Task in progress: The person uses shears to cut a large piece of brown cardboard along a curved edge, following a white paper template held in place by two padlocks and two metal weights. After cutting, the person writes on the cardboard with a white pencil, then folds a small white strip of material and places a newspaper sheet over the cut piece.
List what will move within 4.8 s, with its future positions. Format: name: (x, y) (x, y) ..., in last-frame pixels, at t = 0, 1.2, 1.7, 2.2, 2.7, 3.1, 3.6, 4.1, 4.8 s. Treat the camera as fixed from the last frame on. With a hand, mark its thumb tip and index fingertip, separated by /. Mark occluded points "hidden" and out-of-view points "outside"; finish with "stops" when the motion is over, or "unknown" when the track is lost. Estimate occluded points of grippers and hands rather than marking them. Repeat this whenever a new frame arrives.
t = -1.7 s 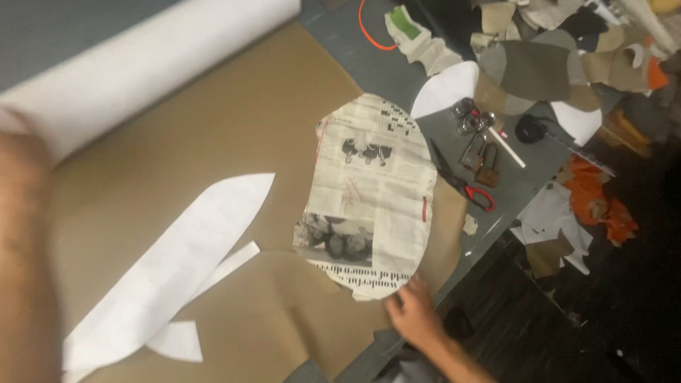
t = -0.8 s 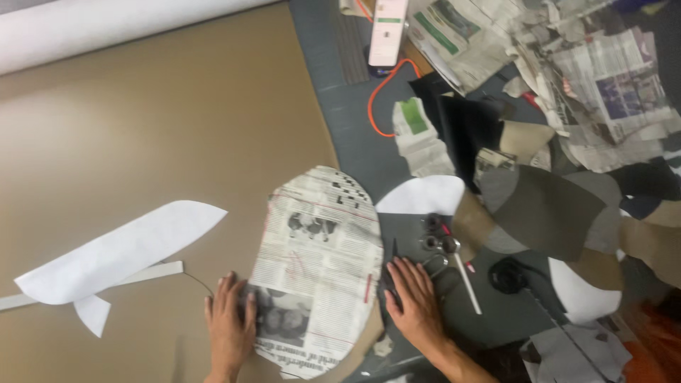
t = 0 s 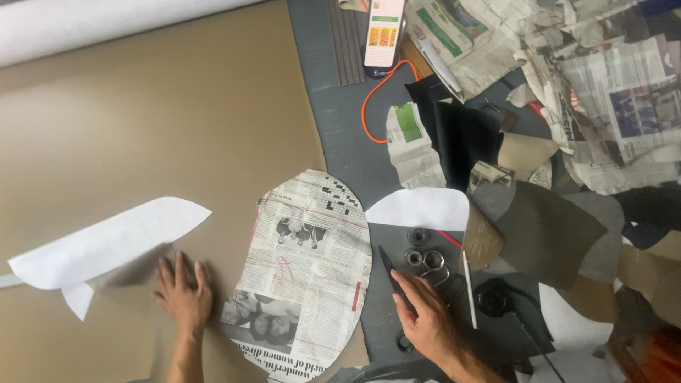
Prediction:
oval newspaper template: (301, 277) (301, 277) (301, 277) (301, 277) (301, 277) (321, 310) (330, 334) (268, 371) outside
large brown sheet: (165, 176) (205, 178) (205, 177) (203, 180) (200, 189) (219, 261) outside stops
left hand: (201, 269)/(179, 255) (187, 217)/(166, 204) (187, 217)/(167, 204) (184, 215)/(165, 202) (178, 226)/(156, 214) (179, 248)/(148, 232) outside outside outside
right hand: (396, 300)/(396, 273) (394, 112)/(409, 77) (393, 114)/(409, 78) (394, 115)/(411, 78) (391, 130)/(404, 93) (321, 371)/(320, 328) outside outside outside

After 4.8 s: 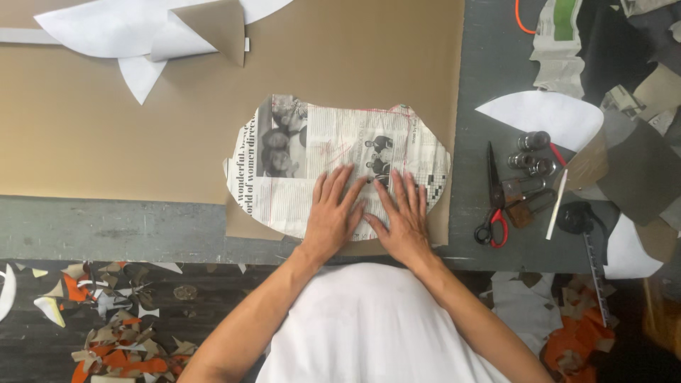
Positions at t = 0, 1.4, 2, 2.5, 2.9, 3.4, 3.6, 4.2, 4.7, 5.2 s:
oval newspaper template: (338, 168) (335, 156) (337, 154) (338, 150) (337, 155) (329, 156) (327, 156) (340, 161) (336, 163) (327, 161)
left hand: (359, 203)/(359, 173) (225, 130)/(214, 123) (207, 132)/(200, 116) (202, 137)/(209, 120) (318, 214)/(322, 186) (336, 219)/(334, 185) (337, 218)/(332, 181) (317, 213)/(313, 179) (316, 214)/(312, 180) (312, 211)/(307, 177)
right hand: (365, 216)/(375, 181) (358, 218)/(369, 181) (357, 219)/(369, 181) (356, 219)/(369, 181) (357, 219)/(369, 181) (395, 190)/(409, 159) (397, 188)/(411, 156) (401, 195)/(420, 161) (413, 187)/(425, 162) (439, 154)/(445, 144)

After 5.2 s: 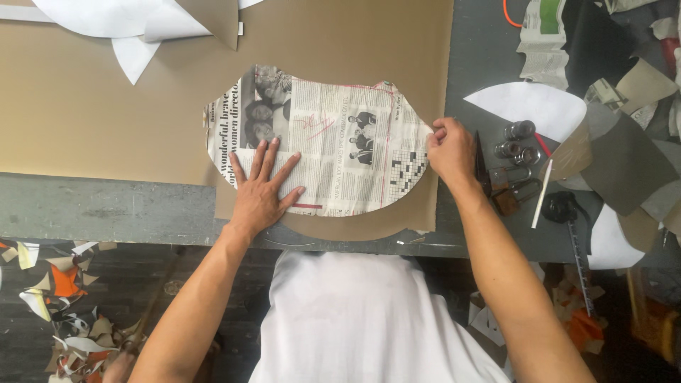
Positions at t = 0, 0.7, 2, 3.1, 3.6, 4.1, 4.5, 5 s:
rusty long-shackle padlock: (514, 198) (514, 198) (321, 175) stops
left hand: (301, 190)/(297, 156) (304, 196)/(295, 155) (309, 213)/(294, 157) (246, 173)/(233, 136) (214, 146)/(218, 125) (215, 131)/(213, 121) (210, 123)/(207, 108) (219, 119)/(210, 116)
right hand: (430, 135)/(436, 124) (432, 130)/(443, 133) (323, 203)/(317, 178) (346, 212)/(368, 176) stops

